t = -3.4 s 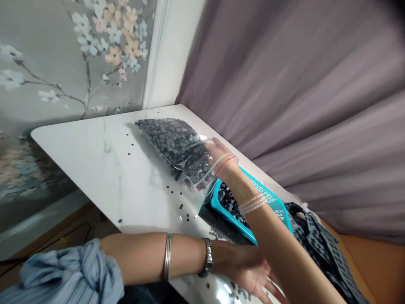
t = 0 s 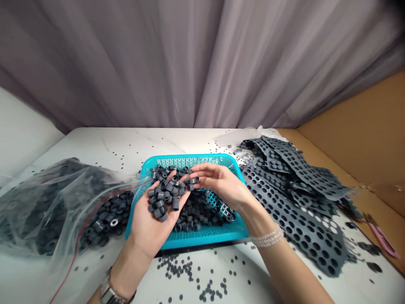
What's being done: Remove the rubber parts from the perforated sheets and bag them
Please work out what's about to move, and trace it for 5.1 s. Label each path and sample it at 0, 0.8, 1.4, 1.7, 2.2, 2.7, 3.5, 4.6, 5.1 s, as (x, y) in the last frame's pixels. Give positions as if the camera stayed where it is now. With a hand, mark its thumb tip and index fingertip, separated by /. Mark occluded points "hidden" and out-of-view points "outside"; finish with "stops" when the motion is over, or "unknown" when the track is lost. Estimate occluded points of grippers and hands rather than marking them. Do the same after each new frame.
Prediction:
handful of black rubber rings: (166, 194) (171, 194) (171, 195) (172, 196) (173, 197) (174, 198) (169, 197) (165, 195) (164, 196)
few black rubber rings: (194, 181) (203, 177) (217, 193) (212, 192) (203, 191) (213, 191) (199, 181) (191, 182) (209, 185)
left hand: (159, 184)/(169, 170) (165, 183)/(175, 171) (166, 183)/(177, 171) (167, 184)/(179, 172) (166, 185)/(180, 173) (168, 185)/(181, 173) (162, 184)/(174, 170) (158, 184)/(171, 169) (158, 185)/(170, 169)
right hand: (199, 182)/(193, 171) (210, 175)/(207, 168) (219, 181)/(209, 176) (205, 183)/(204, 179) (205, 187)/(201, 185) (217, 171)/(219, 186) (198, 176)/(198, 179) (192, 180)/(197, 183) (205, 180)/(206, 181)

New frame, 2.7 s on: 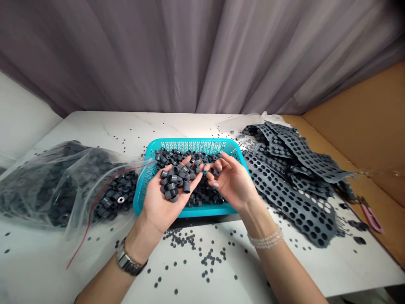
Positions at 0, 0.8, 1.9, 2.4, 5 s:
handful of black rubber rings: (177, 179) (172, 178) (168, 176) (168, 177) hidden
few black rubber rings: (215, 172) (202, 162) (194, 163) (213, 166) hidden
left hand: (171, 167)/(184, 156) (166, 165)/(177, 153) (161, 166)/(173, 152) (161, 166)/(173, 152) unknown
right hand: (220, 153)/(222, 167) (202, 157)/(201, 160) (195, 161)/(200, 165) (208, 161)/(210, 161) (83, 216)/(84, 206)

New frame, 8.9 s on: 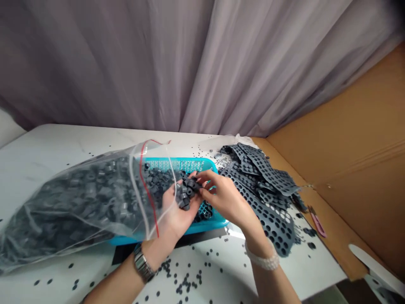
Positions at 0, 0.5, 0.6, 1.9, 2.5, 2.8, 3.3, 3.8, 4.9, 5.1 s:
few black rubber rings: hidden (219, 181) (223, 185) (218, 187) (220, 188) (220, 189) (221, 190) (218, 189) stops
right hand: (205, 190)/(194, 180) (222, 178)/(216, 174) (226, 175)/(218, 172) (220, 197)/(212, 169) (206, 189)/(199, 178) (210, 182)/(208, 171) (221, 176)/(213, 172) (207, 183)/(203, 177) (220, 184)/(212, 179) (221, 183)/(213, 178)

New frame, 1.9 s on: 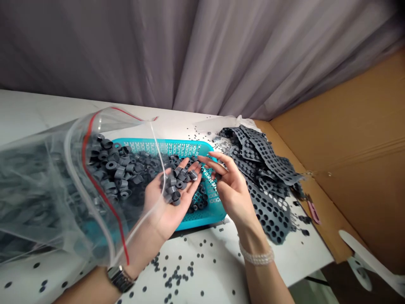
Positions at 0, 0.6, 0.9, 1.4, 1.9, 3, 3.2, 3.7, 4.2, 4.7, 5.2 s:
few black rubber rings: (217, 177) (218, 178) (219, 179) (220, 180) (216, 179) (215, 177) (215, 177) (218, 185) (214, 174) (219, 187) (218, 184)
right hand: (218, 188)/(211, 155) (202, 179)/(194, 167) (207, 171)/(205, 157) (221, 164)/(211, 158) (204, 172)/(199, 164) (220, 173)/(210, 168) (221, 171)/(211, 167) (200, 173)/(201, 168) (213, 169)/(219, 179) (219, 164)/(223, 185) (199, 178)/(197, 175)

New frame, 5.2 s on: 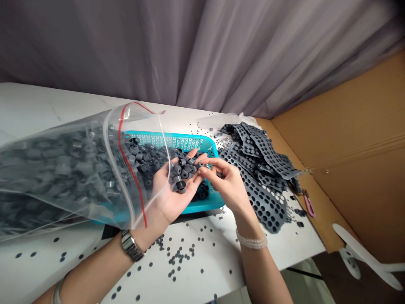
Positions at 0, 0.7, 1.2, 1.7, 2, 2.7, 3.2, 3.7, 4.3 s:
few black rubber rings: (220, 174) (222, 174) (216, 173) (219, 174) (208, 166) (223, 179) (222, 173) (222, 173) (227, 173)
right hand: (202, 168)/(200, 166) (222, 155)/(218, 169) (201, 167)/(199, 166) (199, 171)/(197, 165) (211, 163)/(209, 166) (217, 161)/(208, 163) (204, 168)/(200, 173) (205, 168)/(203, 172) (230, 154)/(224, 166)

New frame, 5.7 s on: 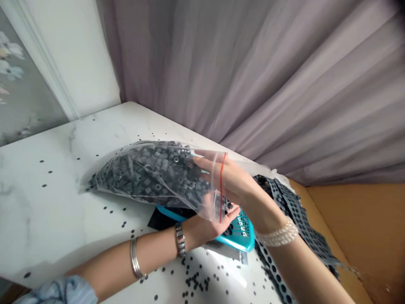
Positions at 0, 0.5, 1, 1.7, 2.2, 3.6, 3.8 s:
few black rubber rings: hidden hidden (245, 201) (255, 215) (253, 215) (244, 206) (252, 206)
right hand: (193, 161)/(193, 153) (245, 195)/(242, 188) (248, 203)/(247, 198) (256, 216)/(255, 204) (242, 208)/(239, 203) (247, 206)/(241, 207) (255, 206)/(252, 210)

